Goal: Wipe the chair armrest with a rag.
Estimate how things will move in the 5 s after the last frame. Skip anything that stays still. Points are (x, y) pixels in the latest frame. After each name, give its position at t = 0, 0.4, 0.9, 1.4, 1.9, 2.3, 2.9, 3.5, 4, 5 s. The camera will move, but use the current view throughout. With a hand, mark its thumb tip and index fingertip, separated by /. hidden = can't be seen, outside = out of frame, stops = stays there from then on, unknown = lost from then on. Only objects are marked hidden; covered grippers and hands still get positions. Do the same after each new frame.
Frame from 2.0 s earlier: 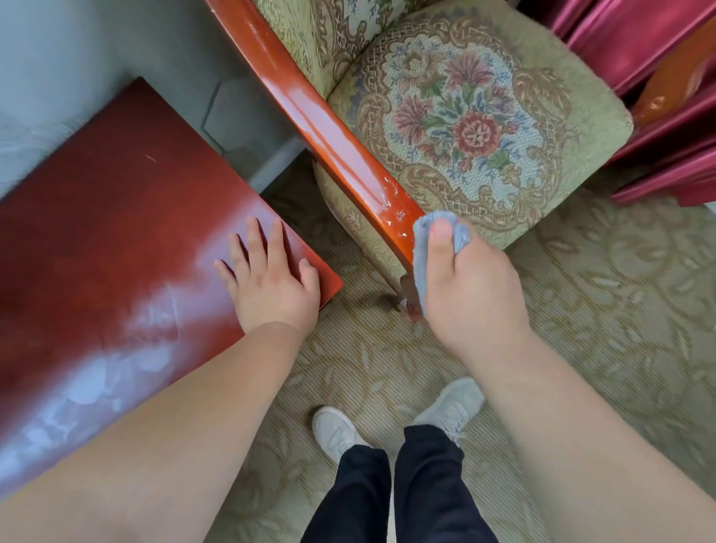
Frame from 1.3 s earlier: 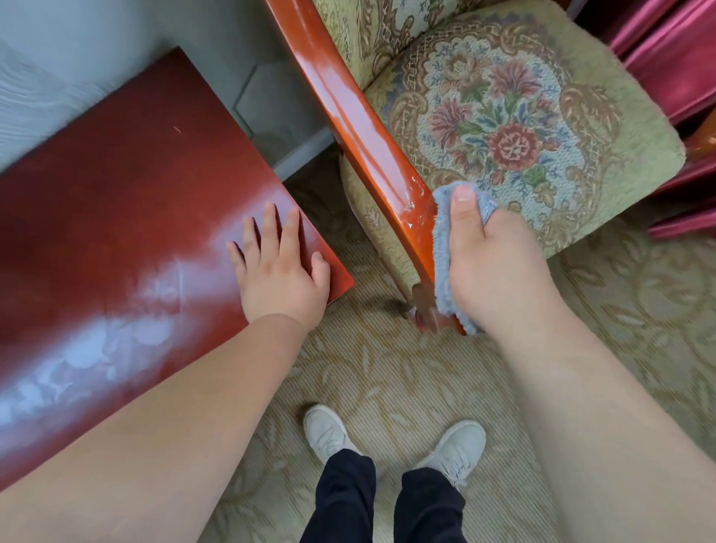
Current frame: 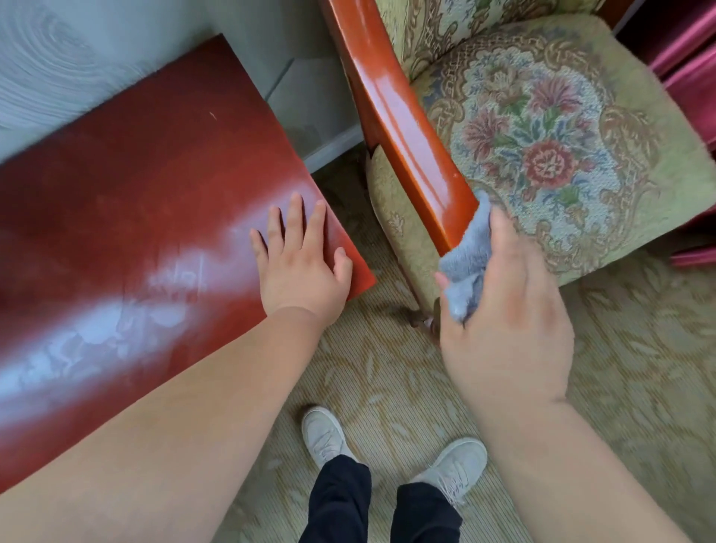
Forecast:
gray-blue rag: (468, 263) (423, 179) (424, 205) (428, 184) (428, 194) (393, 125) (362, 69) (371, 82) (370, 92) outside
left hand: (337, 250)/(315, 204) (335, 249)/(313, 204) (335, 249)/(313, 204) (337, 250)/(313, 203) (336, 249)/(313, 204) (338, 249)/(314, 206) (336, 248)/(314, 204) (267, 142)/(245, 101) stops
right hand: (454, 281)/(507, 219) (420, 254)/(410, 145) (379, 229)/(449, 135) (403, 230)/(419, 142) (398, 217)/(437, 126) (367, 140)/(413, 119) (332, 75)/(388, 60) (339, 84)/(400, 48) (337, 97)/(406, 70) outside

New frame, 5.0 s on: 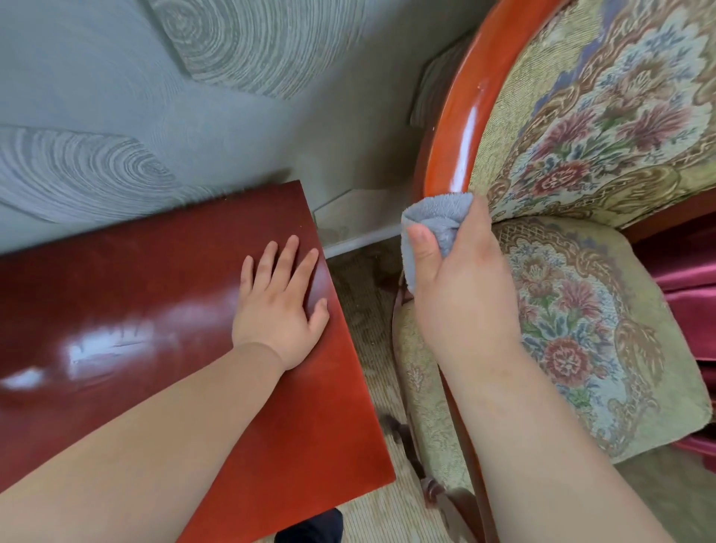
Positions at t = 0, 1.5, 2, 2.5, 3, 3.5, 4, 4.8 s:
gray-blue rag: (437, 230) (446, 280) (431, 231) (433, 232) (429, 252) (430, 230) (439, 175) (500, 33)
left hand: (319, 299)/(308, 250) (318, 298)/(305, 251) (336, 324)/(309, 290) (336, 322)/(308, 287) (337, 322)/(308, 287) (337, 322)/(307, 287) (336, 322)/(307, 287) (462, 138)/(405, 115)
right hand: (418, 224)/(460, 200) (432, 295)/(468, 261) (433, 294)/(410, 230) (450, 281)/(414, 235) (447, 302)/(414, 254) (444, 286)/(413, 234) (443, 253)/(416, 183) (484, 112)/(475, 17)

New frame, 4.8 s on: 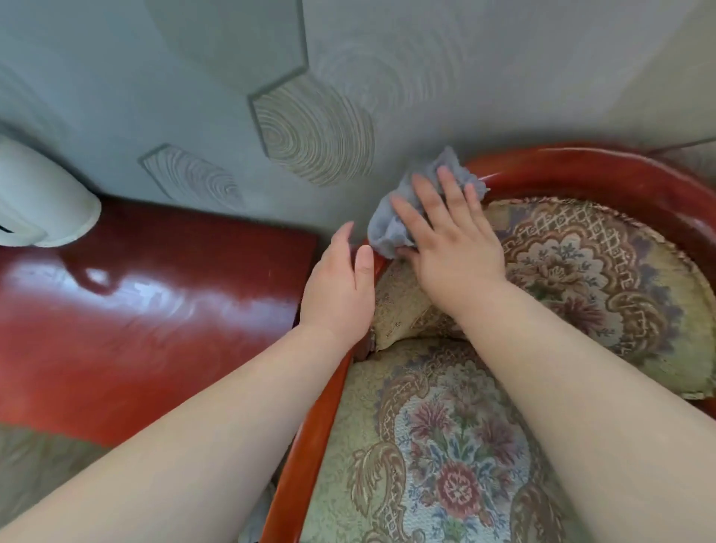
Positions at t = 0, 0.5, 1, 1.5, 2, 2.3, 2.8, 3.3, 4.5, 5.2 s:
gray-blue rag: (420, 202) (429, 197) (433, 194) (471, 176) (437, 191) (509, 167) (539, 167) (567, 163) (676, 197) (697, 207)
left hand: (363, 244)/(352, 221) (396, 258)/(369, 227) (394, 262)/(369, 227) (398, 248)/(369, 220) (397, 251)/(368, 225) (396, 249)/(369, 225) (394, 251)/(369, 228) (510, 177)/(489, 149) (506, 178)/(474, 159) (508, 178)/(473, 155)
right hand: (403, 239)/(405, 189) (427, 230)/(413, 184) (445, 226)/(416, 185) (445, 205)/(452, 163) (412, 216)/(422, 181) (478, 182)/(499, 146) (509, 186)/(530, 139) (539, 176)/(570, 140) (640, 211)/(687, 162) (663, 216)/(704, 170)

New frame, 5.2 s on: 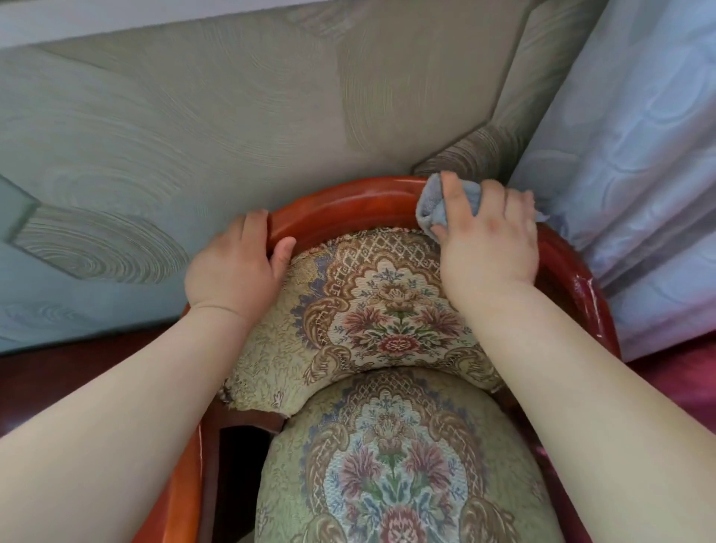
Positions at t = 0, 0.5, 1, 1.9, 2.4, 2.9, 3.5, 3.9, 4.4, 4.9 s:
gray-blue rag: (464, 206) (459, 206) (447, 204) (507, 221) (505, 226) (516, 229) (542, 250) (531, 239) (525, 223) (560, 267)
left hand: (290, 236)/(261, 220) (289, 234)/(259, 220) (331, 206)/(310, 181) (395, 196)/(364, 192) (395, 193)/(364, 190) (399, 194)/(383, 172) (496, 188)/(452, 196) (491, 184)/(454, 196) (492, 199)/(454, 202) (491, 195)/(449, 197)
right hand: (443, 222)/(456, 172) (444, 221)/(464, 177) (433, 223)/(448, 174) (475, 238)/(513, 193) (487, 246)/(520, 195) (503, 258)/(531, 197) (514, 259)/(568, 224) (506, 248)/(538, 208) (485, 232)/(517, 198) (525, 278)/(575, 242)

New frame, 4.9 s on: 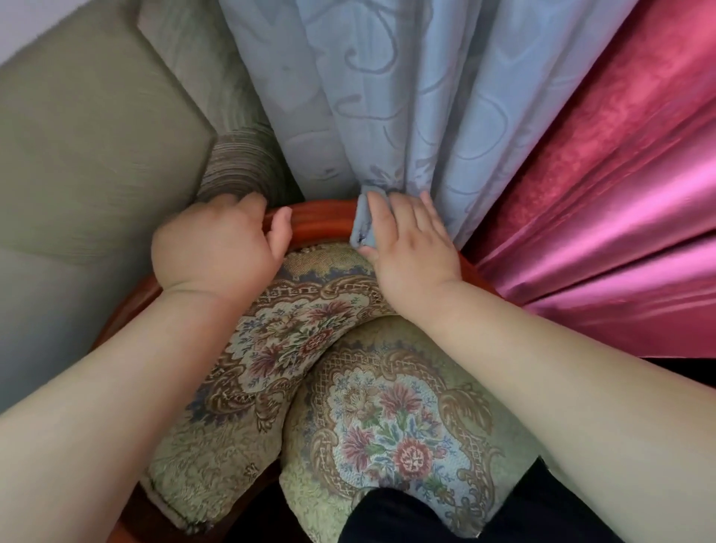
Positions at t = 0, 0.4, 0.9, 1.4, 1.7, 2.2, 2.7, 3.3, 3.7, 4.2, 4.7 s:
gray-blue rag: (380, 218) (368, 217) (407, 226) (409, 233) (462, 284) (457, 277) (450, 273) (478, 298) (443, 263) (470, 286) (534, 342)
left hand: (277, 206)/(244, 227) (292, 203)/(268, 219) (362, 188)/(329, 211) (376, 215)/(335, 203) (379, 229)/(360, 193) (384, 245)/(376, 198) (391, 245)/(376, 199) (394, 248)/(376, 204) (388, 246)/(371, 205) (404, 243)/(417, 203) (496, 330)/(484, 279)
right hand: (362, 245)/(378, 189) (354, 241)/(355, 183) (372, 249)/(397, 192) (381, 254)/(411, 196) (467, 302)/(474, 254) (462, 297)/(472, 247) (454, 291)/(463, 237) (489, 315)/(490, 264) (426, 276)/(452, 261) (469, 290)/(482, 256) (522, 336)/(526, 311)

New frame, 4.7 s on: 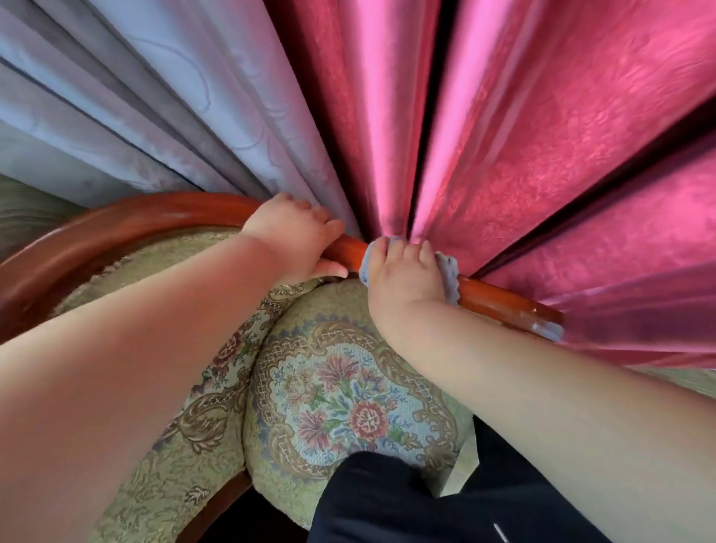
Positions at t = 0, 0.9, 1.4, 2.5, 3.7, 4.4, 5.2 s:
gray-blue rag: (407, 269) (442, 287) (451, 288) (508, 306) (432, 278) (351, 249) (318, 250)
left hand: (351, 272)/(335, 226) (375, 281)/(350, 236) (385, 281)/(352, 239) (457, 294)/(413, 266) (274, 215)/(231, 201) (209, 197)/(177, 203) (211, 194)/(177, 198)
right hand: (388, 267)/(394, 240) (444, 304)/(450, 262) (434, 311)/(459, 272) (503, 302)/(506, 289) (412, 300)/(441, 262) (337, 273)/(360, 241) (290, 224)/(283, 206)

